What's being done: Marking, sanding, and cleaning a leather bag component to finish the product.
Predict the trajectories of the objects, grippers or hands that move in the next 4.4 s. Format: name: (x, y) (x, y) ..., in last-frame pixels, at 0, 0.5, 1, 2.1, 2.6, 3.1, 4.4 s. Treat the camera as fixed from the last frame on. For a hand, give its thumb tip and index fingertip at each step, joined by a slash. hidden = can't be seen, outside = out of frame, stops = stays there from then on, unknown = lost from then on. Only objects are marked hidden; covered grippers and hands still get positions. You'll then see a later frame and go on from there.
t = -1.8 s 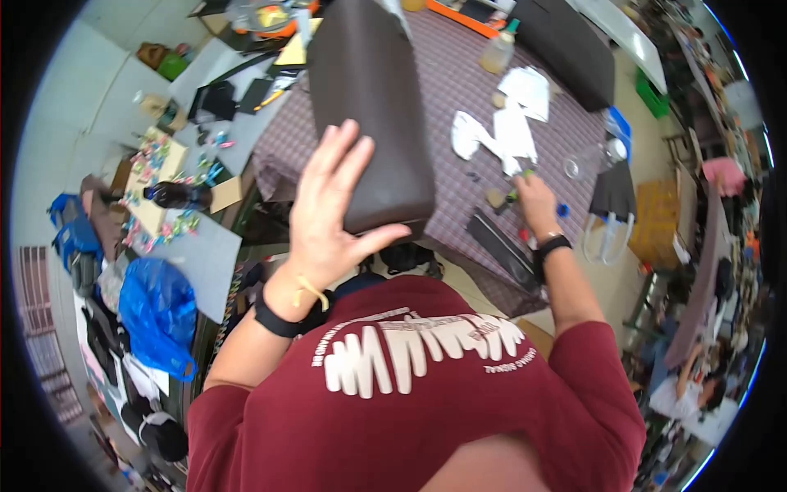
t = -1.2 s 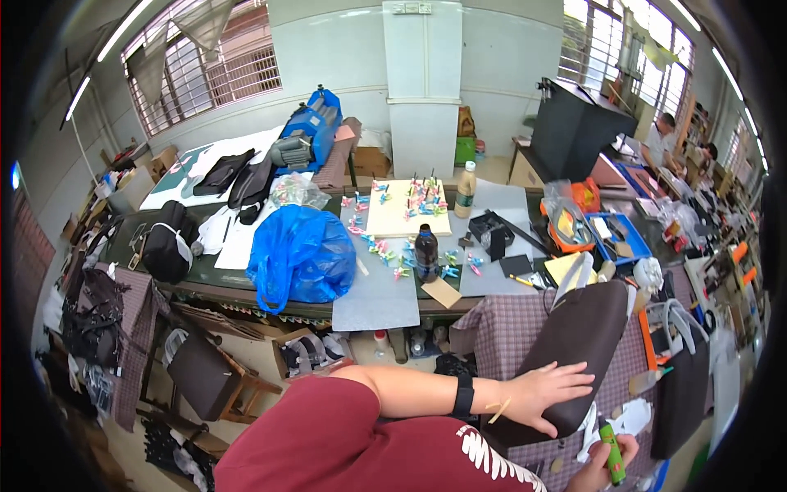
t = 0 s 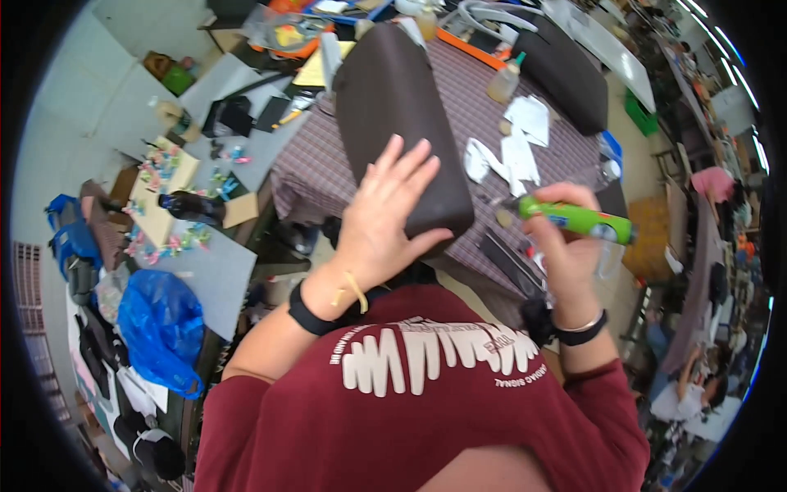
dark brown leather bag: (400, 133) (390, 140) (384, 144) stops
green marker pen: (573, 219) (507, 271) (488, 270) (488, 269) (490, 273) (482, 277) (488, 266)
left hand: (434, 233)/(437, 160) (432, 245)/(434, 174) (431, 248)/(428, 176) (422, 245)/(428, 175) stops
right hand: (523, 224)/(538, 191) (459, 250)/(477, 233) (440, 248)/(453, 232) (443, 244)/(457, 230) (443, 249)/(456, 235) (437, 256)/(449, 241) (439, 249)/(450, 235)

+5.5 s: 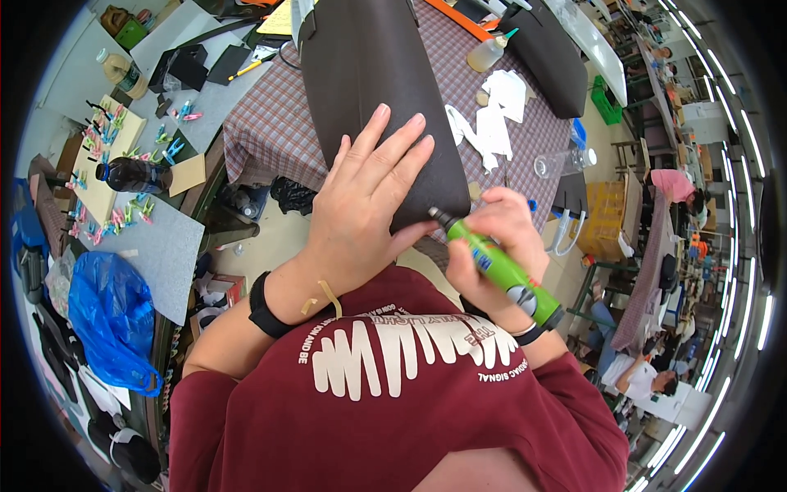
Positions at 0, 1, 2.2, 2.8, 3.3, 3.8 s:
green marker pen: (500, 267) (496, 263) (493, 269) (496, 272) (510, 222) (458, 165)
left hand: (406, 221)/(432, 143) (405, 221)/(427, 147) (416, 231)/(432, 150) (406, 222)/(430, 146) (411, 218)/(411, 117) (408, 206)/(400, 100)
right hand: (443, 236)/(465, 223) (432, 237)/(454, 223) (436, 237)/(457, 221) (436, 242)/(459, 225) (470, 196)/(480, 156) (398, 191)/(450, 108)

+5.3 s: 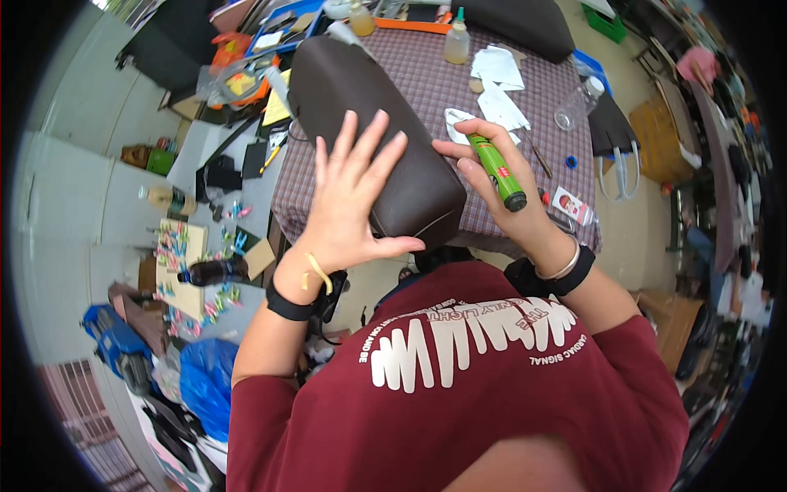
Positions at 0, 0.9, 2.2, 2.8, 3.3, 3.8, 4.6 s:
dark brown leather bag: (375, 138) (411, 141) (376, 165) (373, 171) (369, 169) (372, 166) (375, 161)
green marker pen: (496, 170) (572, 265) (433, 337) (439, 340) (432, 337) (438, 327) (439, 325)
left hand: (425, 246)/(400, 133) (400, 232)/(480, 166) (381, 267)/(450, 185) (375, 270)/(443, 194) (375, 270)/(442, 195) (377, 264)/(444, 191) (378, 261)/(448, 185)
right hand: (461, 164)/(459, 126) (547, 236)/(565, 205) (422, 278)/(445, 286) (423, 284)/(448, 287) (418, 283)/(441, 283) (423, 274)/(447, 274) (419, 275)/(444, 268)

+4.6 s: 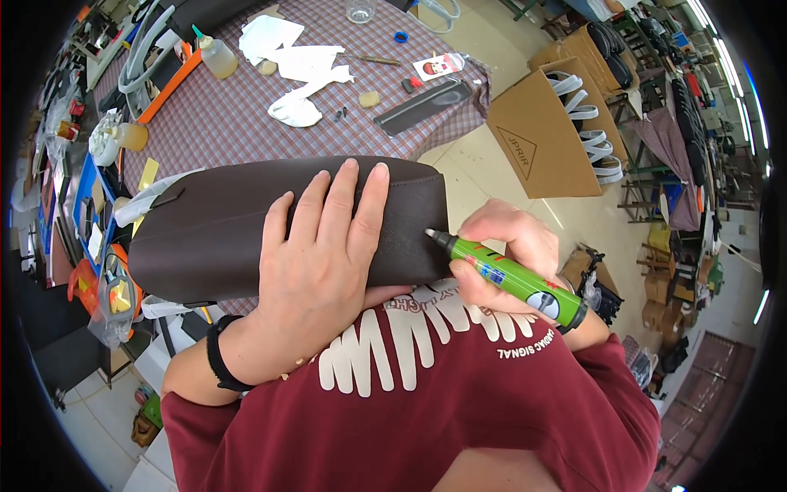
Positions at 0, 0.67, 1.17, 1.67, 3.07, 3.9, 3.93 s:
green marker pen: (510, 277) (511, 283) (507, 281) (506, 283) (391, 191) (458, 137) (453, 139)
left hand: (392, 288)/(375, 171) (391, 290)/(380, 177) (388, 291)/(379, 177) (389, 291)/(378, 176) (382, 274)/(367, 157) (367, 271)/(345, 143) (367, 270)/(345, 144)
right hand: (444, 263)/(462, 236) (448, 267)/(466, 238) (442, 262)/(460, 244) (447, 265)/(465, 247) (373, 139)/(352, 101) (418, 186)/(383, 101) (418, 187)/(378, 106)

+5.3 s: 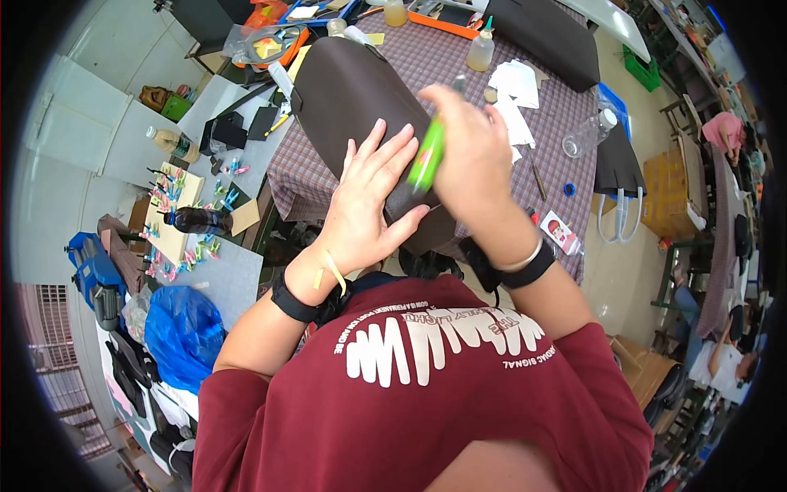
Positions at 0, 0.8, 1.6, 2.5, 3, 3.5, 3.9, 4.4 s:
dark brown leather bag: (366, 133) (399, 132) (382, 129) (371, 132) (366, 133) (370, 131) (368, 128) (380, 127)
green marker pen: (429, 154) (527, 188) (523, 170) stops
small tan rubber eraser block: (501, 183) (501, 183) hidden (502, 156) (475, 183) (488, 152) (440, 181) hidden
left hand: (415, 212)/(419, 143) (422, 215)/(440, 195) (426, 202)/(411, 143) (438, 200)/(425, 146) (444, 201)/(433, 153) (445, 203)/(436, 155) (437, 200)/(433, 152) (434, 200)/(431, 151)
right hand: (428, 134)/(432, 93) (536, 171)/(533, 158) (448, 150)/(444, 116) (503, 163)/(507, 153) (469, 168)/(480, 147) (473, 142)/(483, 137) (436, 167)/(447, 166) (425, 171)/(443, 167)

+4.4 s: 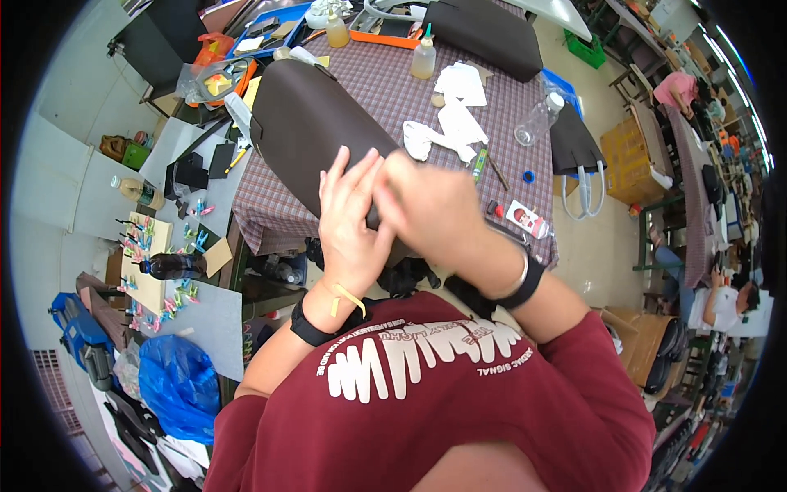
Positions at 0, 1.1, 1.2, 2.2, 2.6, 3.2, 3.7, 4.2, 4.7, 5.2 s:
small tan rubber eraser block: hidden (403, 174) (403, 174) (412, 184) (413, 153) (412, 156) (425, 137) (386, 180) (390, 187) (402, 175)
left hand: (395, 206)/(384, 160) (390, 193)/(379, 151) (392, 193)/(378, 150) (395, 194)/(384, 151) (400, 194)/(383, 147) (401, 193)/(383, 145) (390, 207)/(366, 159) (394, 206)/(374, 161) stops
right hand: (381, 179)/(397, 173) (396, 142)/(407, 140) (391, 156)/(402, 153) (397, 168)/(393, 168) (402, 136)/(406, 132) (401, 146)/(405, 140) (429, 146)/(421, 132) (401, 204)/(385, 203) (406, 212)/(390, 209) (412, 205)/(403, 197)

